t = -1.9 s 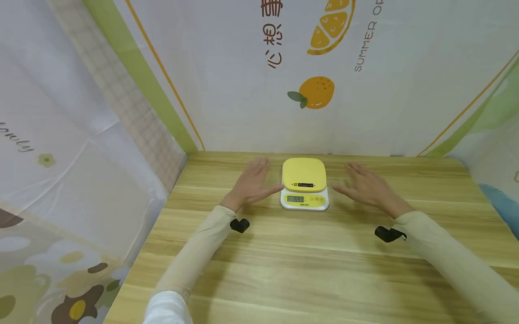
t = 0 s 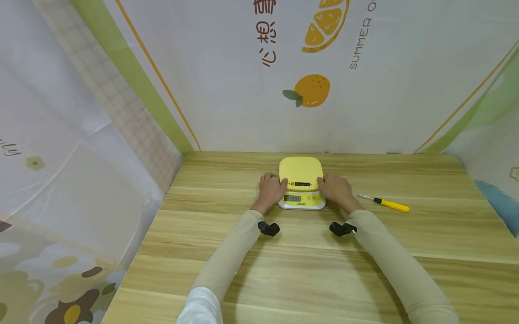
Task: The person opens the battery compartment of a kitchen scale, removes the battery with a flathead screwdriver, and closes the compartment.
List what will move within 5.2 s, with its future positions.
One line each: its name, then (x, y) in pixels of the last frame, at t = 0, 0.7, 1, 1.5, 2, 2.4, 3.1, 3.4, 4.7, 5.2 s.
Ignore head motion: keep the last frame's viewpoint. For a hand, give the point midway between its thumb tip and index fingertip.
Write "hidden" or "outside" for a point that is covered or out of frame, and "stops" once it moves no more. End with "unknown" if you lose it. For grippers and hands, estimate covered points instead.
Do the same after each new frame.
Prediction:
yellow and white kitchen scale: (301, 183) (302, 182) (301, 180) (302, 178) (302, 172) (304, 165) (305, 167) (305, 176) (303, 187) (302, 189)
left hand: (281, 186) (281, 185) (281, 181) (281, 173) (279, 171) (279, 169) (276, 175) (276, 177) (277, 184) (277, 186)
right hand: (318, 183) (319, 184) (318, 184) (317, 176) (319, 168) (320, 166) (327, 178) (325, 178) (323, 188) (323, 191)

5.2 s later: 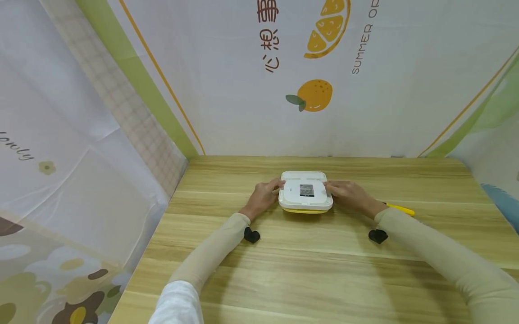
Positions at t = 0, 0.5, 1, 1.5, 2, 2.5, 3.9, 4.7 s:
white battery cover: (293, 191) (293, 192) (294, 197) (293, 201) (293, 201) (292, 201) (302, 201) (309, 195)
left hand: (280, 189) (281, 191) (284, 195) (279, 193) (277, 167) (282, 173) (267, 194) (271, 201)
right hand: (327, 194) (326, 193) (326, 195) (328, 197) (332, 219) (321, 224) (333, 190) (328, 175)

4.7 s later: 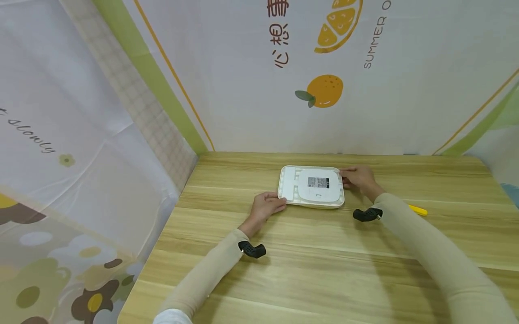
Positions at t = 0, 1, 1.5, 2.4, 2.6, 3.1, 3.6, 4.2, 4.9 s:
white battery cover: (318, 193) (316, 192) (316, 192) (316, 192) (316, 193) (316, 193) (315, 192) (316, 190) (330, 170)
right hand: (337, 173) (315, 184) (314, 190) (316, 194) (318, 193) (316, 191) (316, 191) (316, 194) (332, 168)

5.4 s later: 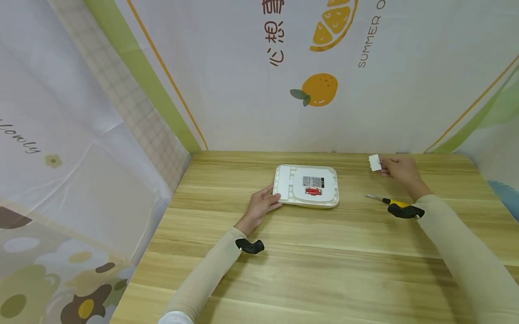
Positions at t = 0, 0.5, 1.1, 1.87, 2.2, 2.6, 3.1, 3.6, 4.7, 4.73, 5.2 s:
white battery cover: (375, 163) (380, 175) stops
yellow-handled screwdriver: (394, 202) (394, 202) (394, 202) (394, 202) (395, 203) (395, 202) (397, 198) (392, 186) (351, 175) (350, 176) (345, 178)
right hand: (376, 159) (382, 172) (384, 174) (397, 188) (395, 202) (395, 206) (398, 201) (392, 186) (346, 169) (345, 169) (339, 173)

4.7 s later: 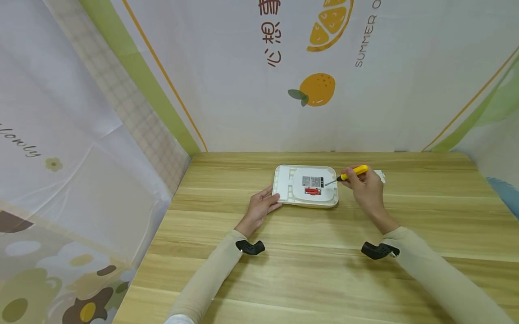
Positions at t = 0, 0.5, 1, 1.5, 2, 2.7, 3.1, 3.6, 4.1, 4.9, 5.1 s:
yellow-handled screwdriver: (349, 175) (344, 177) (343, 179) (336, 179) (339, 182) (346, 184) (347, 185) (349, 187) stops
right hand: (344, 169) (338, 172) (336, 173) (329, 176) (333, 176) (341, 177) (343, 179) (346, 180) (347, 182) stops

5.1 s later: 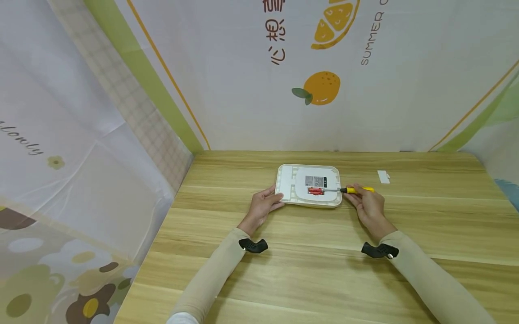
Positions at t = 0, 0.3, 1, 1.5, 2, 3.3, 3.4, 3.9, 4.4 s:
yellow-handled screwdriver: (352, 190) (352, 190) (357, 185) (349, 180) (347, 182) (339, 182) (340, 182) (345, 181) (345, 183)
right hand: (353, 184) (352, 184) (355, 178) (344, 174) (341, 177) (333, 179) (333, 179) (338, 178) (339, 179)

